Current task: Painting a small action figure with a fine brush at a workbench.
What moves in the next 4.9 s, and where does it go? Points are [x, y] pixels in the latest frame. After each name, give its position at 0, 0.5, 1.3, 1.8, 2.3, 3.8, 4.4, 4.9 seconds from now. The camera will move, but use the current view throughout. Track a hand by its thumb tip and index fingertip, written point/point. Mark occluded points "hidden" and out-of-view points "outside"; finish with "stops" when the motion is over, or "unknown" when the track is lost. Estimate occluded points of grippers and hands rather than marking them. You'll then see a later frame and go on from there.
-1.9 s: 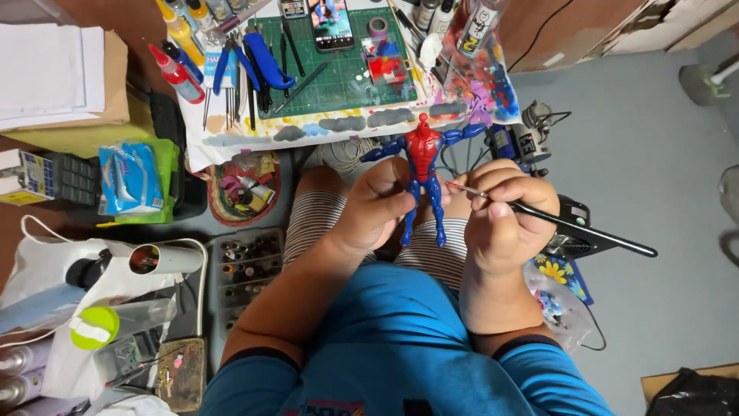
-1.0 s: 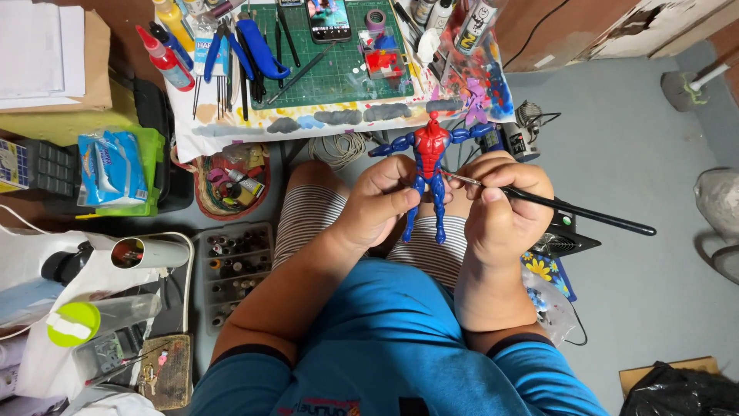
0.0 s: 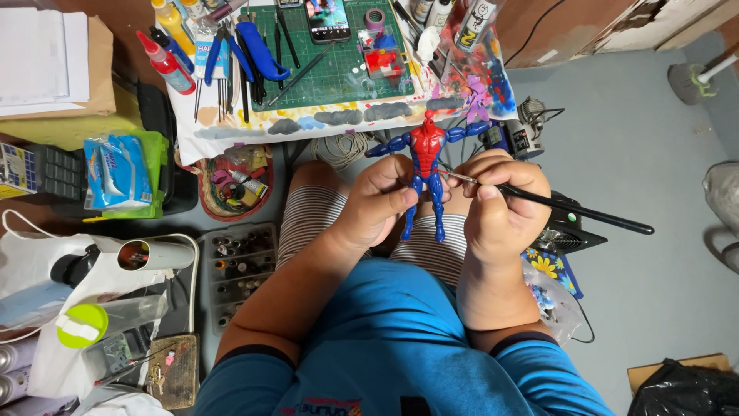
black-handled fine paintbrush: [546, 201] [545, 203] [545, 201] [546, 192] [545, 195] [543, 195] [549, 192] [547, 217]
left hand: [425, 199]/[429, 188] [423, 196]/[427, 188] [421, 197]/[425, 189] [412, 196]/[422, 187] [409, 203]/[416, 193] [410, 206]/[415, 195] [417, 197]/[425, 188] [429, 197]/[426, 192]

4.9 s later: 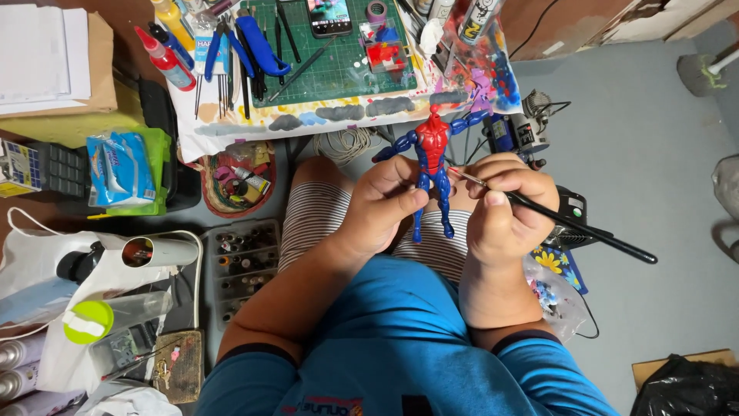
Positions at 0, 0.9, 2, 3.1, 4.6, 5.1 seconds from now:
black-handled fine paintbrush: [552, 215] [538, 235] stops
right hand: [491, 186]/[494, 187] [479, 197]/[480, 197] stops

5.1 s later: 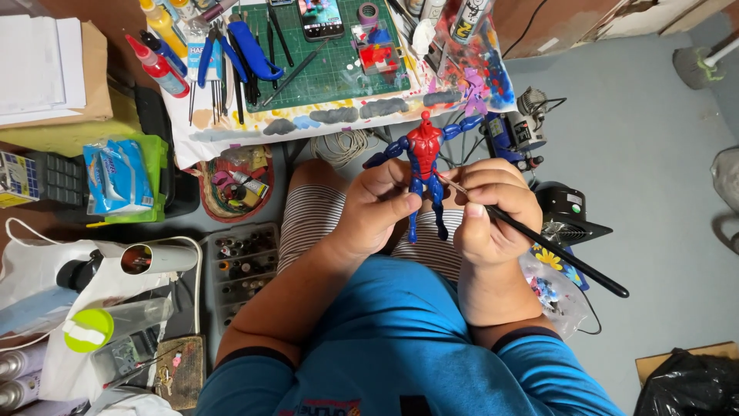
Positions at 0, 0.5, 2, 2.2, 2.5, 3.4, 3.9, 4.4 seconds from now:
red and blue action figure: [425, 169] [424, 169] [423, 171] [423, 171] [424, 171] [423, 171] [424, 169] [376, 142]
black-handled fine paintbrush: [533, 235] [531, 235] [528, 238] [529, 238] [532, 237] [528, 238] [529, 236] [531, 145]
left hand: [426, 203]/[421, 193] [428, 204]/[420, 195] [426, 205]/[421, 195] [425, 204]/[420, 194] [427, 205]/[422, 194] [424, 206]/[418, 194] [426, 205]/[419, 193] [384, 172]/[375, 168]
right hand: [469, 198]/[472, 197] [469, 198]/[472, 197] [465, 202]/[468, 201] [467, 203]/[471, 200] [468, 201]/[472, 199] [466, 203]/[470, 202] [466, 201]/[470, 199] [493, 123]/[486, 119]

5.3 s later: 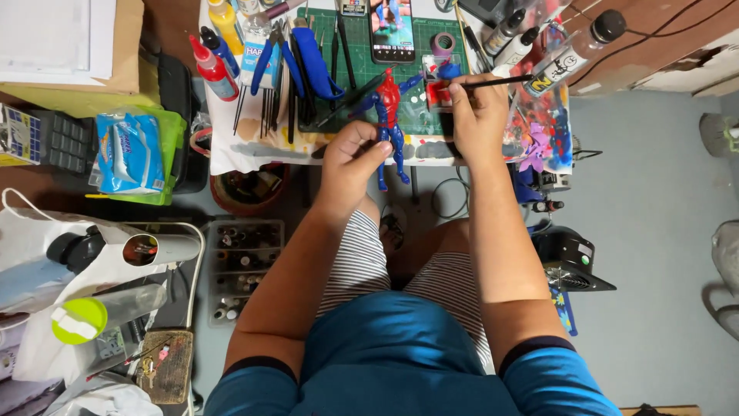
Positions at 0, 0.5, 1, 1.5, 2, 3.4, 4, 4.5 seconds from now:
red and blue action figure: [388, 122] [422, 156] [469, 201] [485, 222] [483, 227] stops
black-handled fine paintbrush: [494, 82] [555, 183] [591, 285] [593, 328] [591, 326] [584, 325] stops
left hand: [388, 144]/[378, 148] [419, 181]/[421, 175] [466, 229]/[464, 221] [484, 249]/[477, 245] [487, 258]/[474, 250] stops
right hand: [457, 85]/[453, 89] [511, 164]/[518, 153] [537, 261]/[546, 256] [533, 290]/[536, 284] [537, 289]/[536, 283] [526, 279]/[526, 274] stops

